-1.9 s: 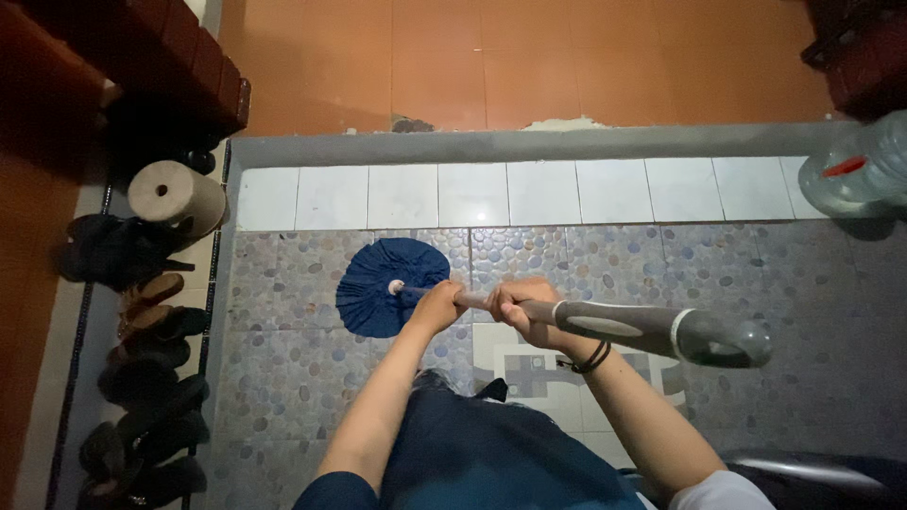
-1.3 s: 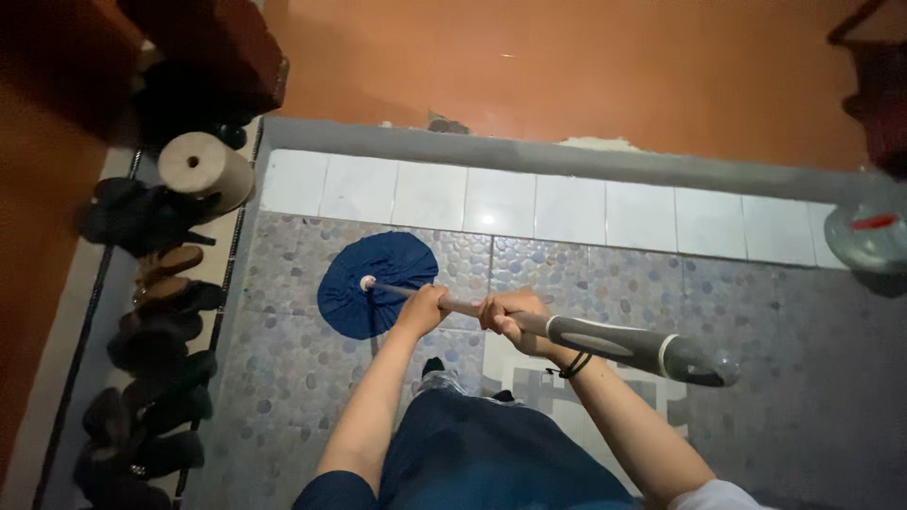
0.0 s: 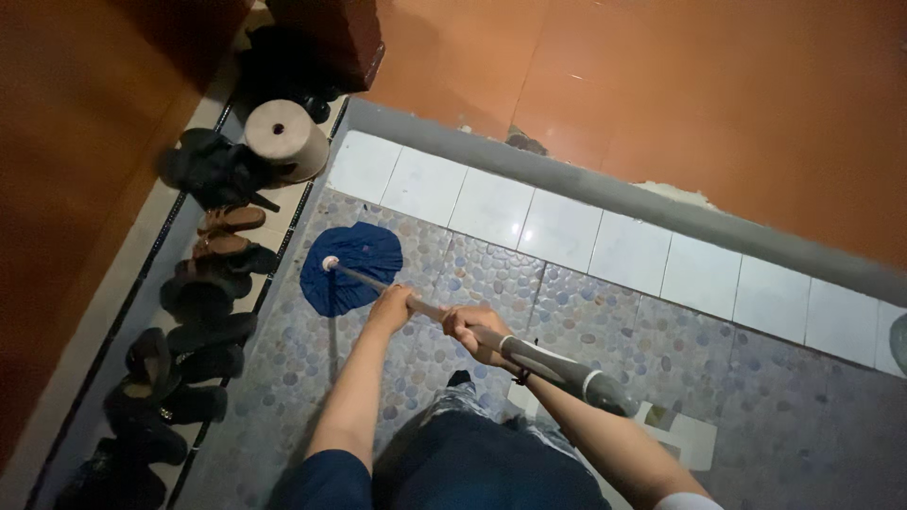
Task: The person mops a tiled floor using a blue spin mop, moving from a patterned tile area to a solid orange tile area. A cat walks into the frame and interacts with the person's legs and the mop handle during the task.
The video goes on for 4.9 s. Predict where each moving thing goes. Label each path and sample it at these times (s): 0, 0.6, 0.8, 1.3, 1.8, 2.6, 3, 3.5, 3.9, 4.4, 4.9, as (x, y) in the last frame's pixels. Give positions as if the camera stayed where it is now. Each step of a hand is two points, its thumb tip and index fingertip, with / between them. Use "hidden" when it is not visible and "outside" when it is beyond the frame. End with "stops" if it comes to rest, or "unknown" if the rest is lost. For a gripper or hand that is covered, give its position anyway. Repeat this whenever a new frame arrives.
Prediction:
blue spin mop with gray handle: (428, 309) (468, 324) (494, 333) (560, 347) (647, 368) (731, 405) (717, 401) (669, 374) (612, 350) (554, 333) (510, 321)
left hand: (413, 306)/(415, 296) (448, 314)/(449, 307) (471, 320)/(469, 314) (532, 333)/(531, 328) (606, 356)/(603, 352) (675, 386)/(668, 379) (665, 381)/(656, 374) (625, 359)/(626, 345) (575, 336)/(570, 332) (526, 324)/(520, 318) (486, 315)/(483, 309)
right hand: (456, 327)/(460, 337) (508, 345)/(508, 356) (537, 354)/(538, 366) (618, 372)/(613, 383) (732, 402)/(719, 416) (859, 464)/(838, 470) (840, 462)/(822, 466) (770, 425)/(768, 432) (690, 386)/(693, 394) (620, 362)/(623, 370) (558, 345)/(563, 352)

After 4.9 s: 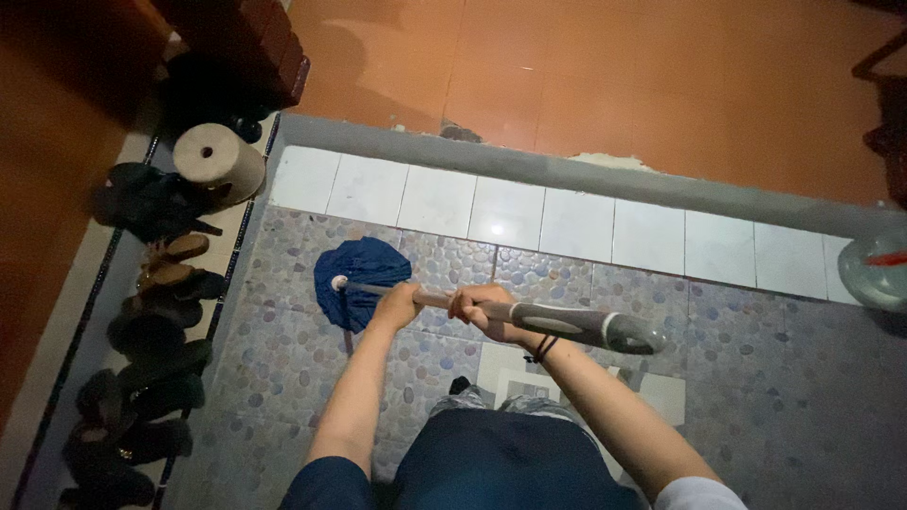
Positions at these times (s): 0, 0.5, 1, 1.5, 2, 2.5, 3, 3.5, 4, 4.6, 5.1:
blue spin mop with gray handle: (434, 299) (435, 298) (478, 309) (556, 325) (623, 335) (681, 348) (700, 363) (684, 369) (638, 356) (543, 338) (501, 326)
left hand: (422, 301)/(419, 296) (424, 297)/(421, 294) (462, 306)/(458, 302) (526, 317)/(526, 308) (583, 330)/(579, 329) (633, 343)/(629, 339) (652, 354)/(645, 353) (636, 355)/(630, 350) (602, 345)/(607, 334) (511, 332)/(508, 326) (480, 321)/(477, 316)
right hand: (459, 308)/(473, 317) (464, 298)/(466, 312) (520, 313)/(520, 327) (617, 332)/(616, 347) (701, 349)/(696, 367) (787, 369)/(778, 385) (808, 399)/(794, 410) (794, 414)/(771, 415) (714, 389)/(712, 399) (605, 365)/(614, 373) (546, 345)/(553, 353)

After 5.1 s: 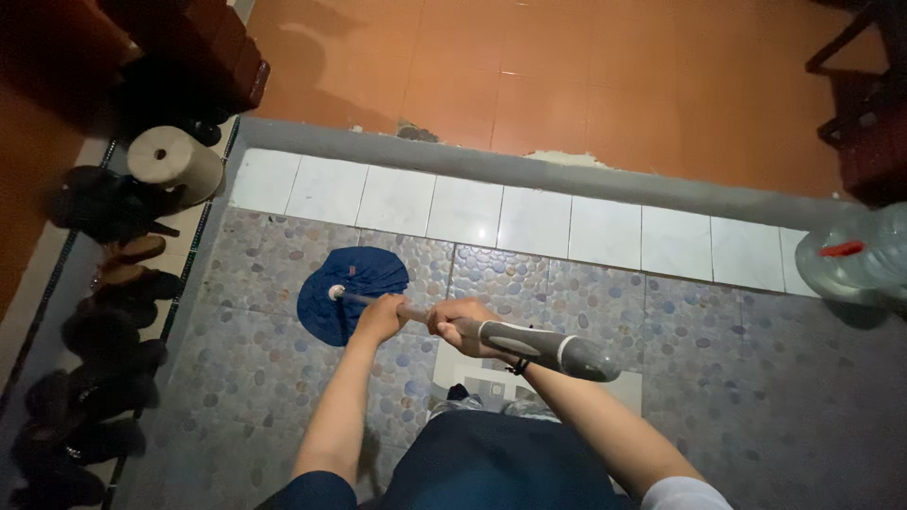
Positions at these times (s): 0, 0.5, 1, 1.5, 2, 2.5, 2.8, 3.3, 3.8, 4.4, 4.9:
blue spin mop with gray handle: (415, 313) (446, 322) (510, 337) (588, 347) (677, 359) (662, 359) (648, 357) (580, 338) (504, 329) (476, 333) (525, 343)
left hand: (408, 312)/(407, 307) (433, 317)/(428, 315) (488, 330)/(485, 327) (552, 339)/(552, 333) (627, 348)/(620, 347) (618, 349)/(609, 346) (607, 347)/(597, 343) (550, 334)/(544, 331) (480, 327)/(482, 322) (456, 329)/(454, 325) (496, 334)/(495, 329)
right hand: (437, 326)/(447, 334) (477, 329)/(476, 339) (561, 354)/(559, 362) (656, 368)/(655, 378) (779, 380)/(779, 398) (751, 383)/(749, 395) (734, 378)/(731, 390) (641, 356)/(644, 367) (555, 344)/(551, 351) (520, 345)/(519, 354) (584, 353)/(577, 367)

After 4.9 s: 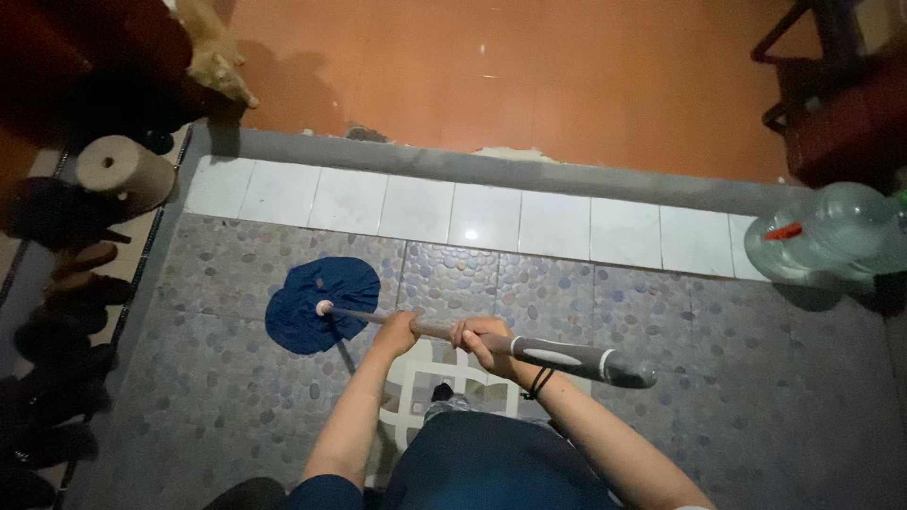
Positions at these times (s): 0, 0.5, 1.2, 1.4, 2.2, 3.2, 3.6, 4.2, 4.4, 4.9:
blue spin mop with gray handle: (432, 329) (494, 340) (603, 351) (632, 355) (650, 363) (533, 344) (493, 336) (506, 340) (524, 343) (594, 352)
left hand: (419, 324)/(419, 319) (473, 334)/(468, 331) (569, 342)/(561, 342) (593, 346)/(586, 344) (611, 357)/(603, 353) (509, 335)/(507, 332) (473, 332)/(470, 327) (482, 335)/(477, 335) (496, 340)/(494, 338) (559, 343)/(552, 342)
right hand: (464, 332)/(462, 346) (542, 345)/(536, 361) (675, 361)/(667, 379) (717, 369)/(705, 386) (738, 392)/(727, 400) (588, 361)/(591, 372) (537, 350)/(544, 361) (555, 352)/(556, 364) (578, 358)/(581, 371) (669, 370)/(671, 383)

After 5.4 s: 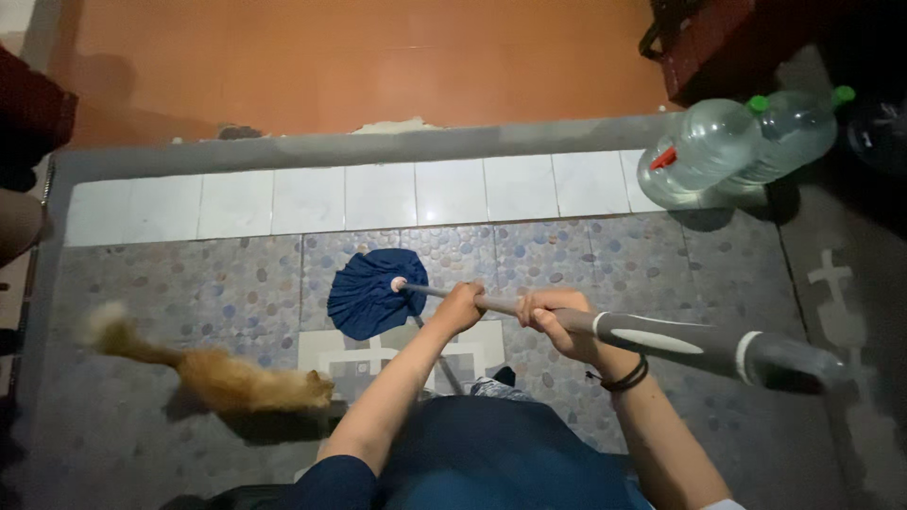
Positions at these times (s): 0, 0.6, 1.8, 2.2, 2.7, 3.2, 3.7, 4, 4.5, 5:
blue spin mop with gray handle: (497, 303) (565, 304) (428, 287) (373, 290) (358, 289) (388, 300) (449, 299) (495, 296) (561, 285) (540, 287)
left hand: (483, 300)/(480, 299) (540, 303)/(534, 301) (423, 289)/(419, 289) (374, 297)/(372, 295) (363, 293)/(357, 292) (387, 298)/(382, 296) (440, 298)/(434, 296) (477, 295)/(470, 295) (541, 286)/(547, 278) (520, 287)/(520, 282)
right hand: (533, 311)/(539, 327) (619, 311)/(618, 330) (448, 287)/(456, 300) (383, 290)/(392, 301) (363, 284)/(375, 298) (402, 299)/(407, 313) (479, 302)/(481, 316) (533, 300)/(533, 311) (615, 291)/(615, 306) (587, 295)/(586, 304)

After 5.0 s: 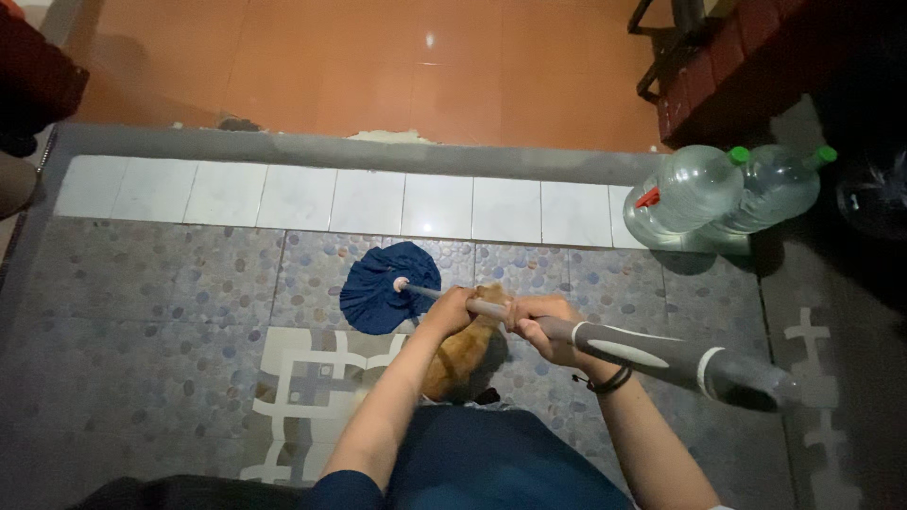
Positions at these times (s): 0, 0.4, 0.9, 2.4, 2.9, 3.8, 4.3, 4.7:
blue spin mop with gray handle: (489, 309) (452, 308) (402, 303) (462, 314) (540, 309) (572, 311) (520, 300) (477, 294)
left hand: (478, 307)/(479, 302) (445, 305)/(441, 304) (403, 303)/(399, 300) (447, 310)/(446, 305) (513, 304)/(512, 296) (543, 305)/(541, 302) (501, 298)/(494, 297) (463, 296)/(458, 294)
right hand: (518, 321)/(519, 330) (478, 315)/(478, 327) (414, 310)/(415, 318) (496, 329)/(497, 333) (591, 321)/(595, 332) (631, 332)/(628, 338) (565, 311)/(561, 317) (515, 298)/(515, 307)

